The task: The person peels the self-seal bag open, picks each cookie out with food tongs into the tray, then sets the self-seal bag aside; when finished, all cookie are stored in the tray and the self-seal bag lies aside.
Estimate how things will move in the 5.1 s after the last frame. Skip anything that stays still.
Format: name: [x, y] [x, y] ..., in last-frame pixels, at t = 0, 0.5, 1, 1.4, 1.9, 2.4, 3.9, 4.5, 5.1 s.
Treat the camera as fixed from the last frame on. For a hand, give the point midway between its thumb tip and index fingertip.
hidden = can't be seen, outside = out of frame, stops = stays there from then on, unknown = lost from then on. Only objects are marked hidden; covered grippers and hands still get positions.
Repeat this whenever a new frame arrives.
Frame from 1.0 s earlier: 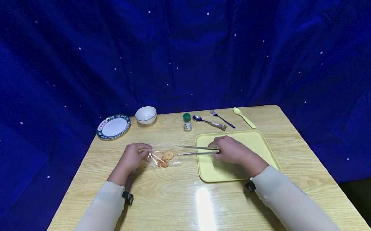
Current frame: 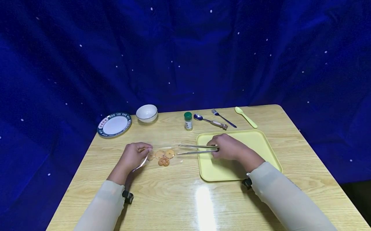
metal food tongs: [198, 150] [196, 150] [193, 153] [190, 153] [206, 150] [227, 145] [199, 150] [186, 152] [187, 157]
round ring cookie: [170, 154] [170, 154] [170, 154] [170, 153] [184, 149] [205, 141] stops
right hand: [211, 149] [208, 150] [204, 151] [202, 152] [218, 149] [236, 148] [210, 151] [199, 152] [199, 157]

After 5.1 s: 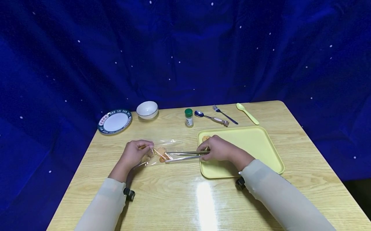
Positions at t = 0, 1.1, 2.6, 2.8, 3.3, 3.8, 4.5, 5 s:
metal food tongs: [188, 155] [194, 153] [247, 143] [244, 141] [210, 149] [198, 151] [184, 151] [182, 151]
pretzel-shaped cookie: [164, 158] [171, 155] [224, 138] stops
right hand: [200, 154] [206, 152] [256, 147] [253, 145] [221, 150] [209, 151] [196, 151] [194, 151]

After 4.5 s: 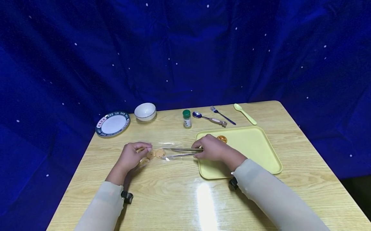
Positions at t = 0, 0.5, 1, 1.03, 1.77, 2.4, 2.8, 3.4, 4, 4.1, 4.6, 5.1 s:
metal food tongs: [183, 152] [181, 152] [189, 153] [191, 153] [239, 147] [262, 145] [262, 145] [261, 145] [240, 147] [230, 149] [200, 153] [188, 152]
round cookie with dark chips: [160, 153] [160, 153] [168, 154] [169, 154] [213, 141] [237, 137] stops
right hand: [195, 151] [192, 151] [201, 152] [202, 152] [247, 149] [271, 148] [270, 149] [270, 149] [250, 151] [241, 152] [211, 153] [199, 151]

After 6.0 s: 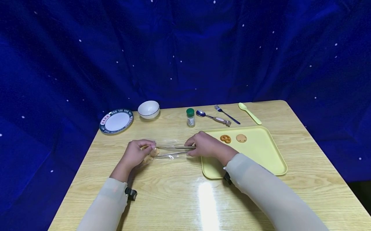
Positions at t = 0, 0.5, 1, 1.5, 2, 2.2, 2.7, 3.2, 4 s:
metal food tongs: [176, 151] [178, 150] [201, 149] [234, 154] [237, 157] [237, 157] [237, 152] [211, 150] [180, 151]
swirled ring cookie: [155, 152] [159, 151] [178, 149] [207, 150] [210, 153] stops
right hand: [188, 149] [191, 149] [212, 150] [243, 156] [246, 159] [247, 159] [247, 156] [223, 152] [193, 151]

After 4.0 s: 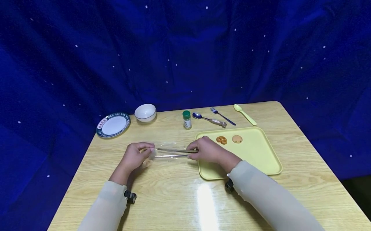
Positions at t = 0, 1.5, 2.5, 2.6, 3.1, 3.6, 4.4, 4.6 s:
metal food tongs: [177, 153] [167, 153] [190, 151] [196, 151] [231, 152] [251, 156] [250, 154] [236, 153]
plain round cookie: hidden hidden [168, 151] [173, 150] [203, 148] [222, 150] stops
right hand: [189, 153] [179, 152] [203, 151] [209, 151] [241, 154] [261, 158] [259, 157] [246, 156]

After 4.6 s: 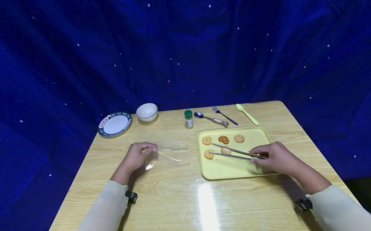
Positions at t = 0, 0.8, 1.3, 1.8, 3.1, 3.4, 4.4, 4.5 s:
metal food tongs: [238, 153] [193, 155] [179, 158] [173, 159] [203, 151] [218, 151] [265, 154] [267, 154]
flower-shaped ridged cookie: [152, 164] [152, 164] [152, 164] [154, 162] [181, 152] [194, 150] [237, 149] [239, 149]
right hand: [249, 156] [206, 154] [193, 155] [187, 156] [215, 151] [229, 151] [276, 156] [278, 157]

